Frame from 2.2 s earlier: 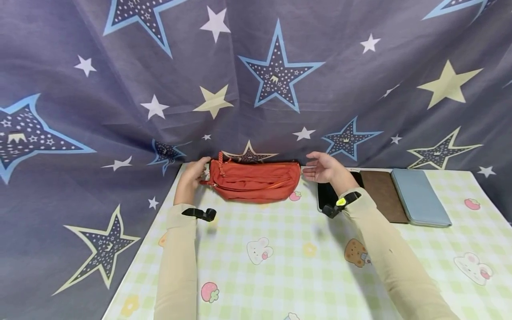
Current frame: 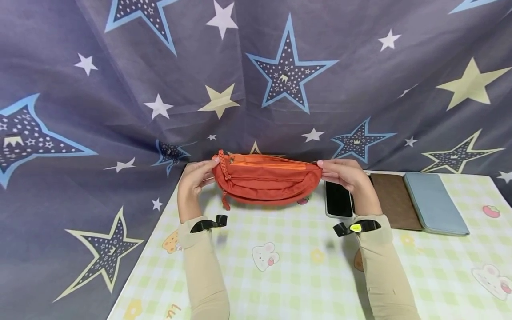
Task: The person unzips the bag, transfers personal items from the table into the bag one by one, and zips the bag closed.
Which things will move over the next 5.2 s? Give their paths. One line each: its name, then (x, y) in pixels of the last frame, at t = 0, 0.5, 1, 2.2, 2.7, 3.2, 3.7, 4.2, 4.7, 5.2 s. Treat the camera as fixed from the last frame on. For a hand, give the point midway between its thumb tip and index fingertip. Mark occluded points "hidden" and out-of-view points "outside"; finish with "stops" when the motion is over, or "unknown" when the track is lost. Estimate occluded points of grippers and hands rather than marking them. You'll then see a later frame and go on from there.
red-orange waist bag: (267, 180) (268, 184) (272, 187) (280, 186) (273, 187) (273, 188) (273, 188) (275, 187) (277, 188) (279, 180)
left hand: (214, 162) (216, 166) (221, 166) (232, 165) stops
right hand: (312, 163) (311, 169) (312, 175) (287, 150) (245, 159) (244, 167) (248, 163) (262, 166) (274, 165) (283, 168)

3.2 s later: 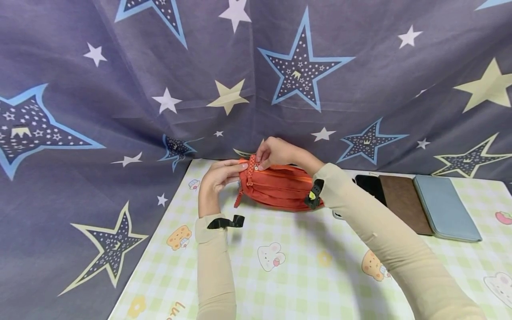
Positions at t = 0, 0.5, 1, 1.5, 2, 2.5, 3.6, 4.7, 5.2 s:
red-orange waist bag: (281, 188) (281, 187) (283, 187) (285, 187) (287, 179) (287, 178) (286, 185) (284, 185) (282, 185)
right hand: (252, 165) (256, 161) (270, 164) (283, 164) (292, 167) (293, 167) (324, 166) (329, 171) (284, 163)

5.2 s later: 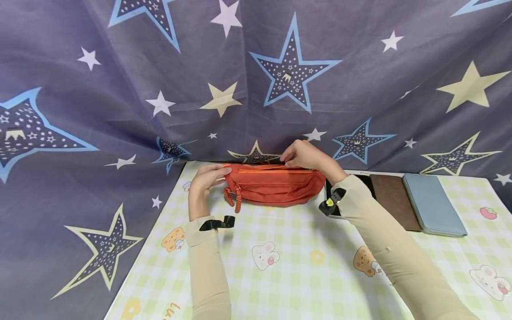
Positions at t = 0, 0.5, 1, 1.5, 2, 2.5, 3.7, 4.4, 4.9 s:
red-orange waist bag: (275, 185) (279, 185) (280, 186) (280, 191) (277, 185) (282, 196) (278, 205) (279, 202) (280, 201)
left hand: (224, 168) (251, 167) (258, 176) (254, 174) (259, 168) (267, 168) (269, 180) (268, 175) (270, 173)
right hand: (277, 164) (276, 165) (276, 168) (280, 173) (288, 173) (297, 189) (291, 198) (291, 194) (291, 192)

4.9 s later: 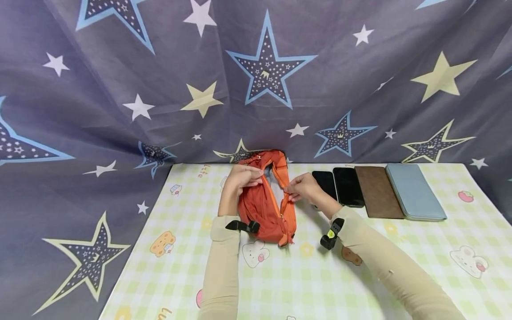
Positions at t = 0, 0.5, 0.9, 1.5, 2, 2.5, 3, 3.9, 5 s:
right hand: (278, 189) (297, 175) (314, 176) (310, 182) (306, 185) (306, 185) (311, 181) (314, 184) (312, 190)

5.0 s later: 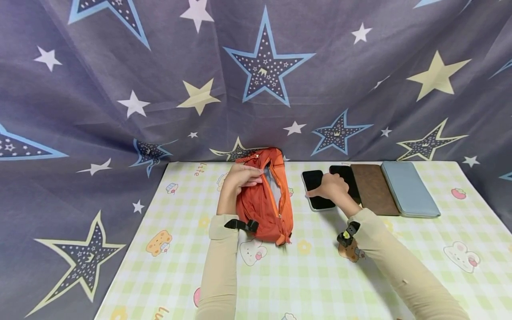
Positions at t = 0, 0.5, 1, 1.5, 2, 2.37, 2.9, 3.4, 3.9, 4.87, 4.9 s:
smartphone in white case: (318, 190) (317, 190) (317, 189) (315, 188) (314, 187) (314, 187) (314, 187) (309, 185) (304, 178) (298, 166) (298, 165)
right hand: (309, 188) (308, 190) (309, 185) (308, 184) (313, 186) (313, 180) (315, 181) (313, 179) (309, 173) (302, 160) (302, 160)

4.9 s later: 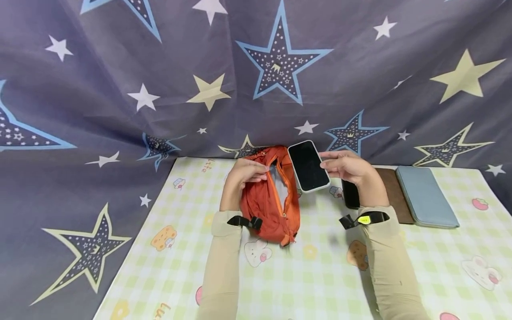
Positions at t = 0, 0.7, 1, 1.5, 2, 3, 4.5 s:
smartphone in white case: (309, 166) (306, 169) (307, 173) (300, 183) (293, 187) (298, 190) (290, 185)
right hand: (313, 161) (310, 162) (310, 165) (302, 173) (292, 176) (297, 179) (291, 175)

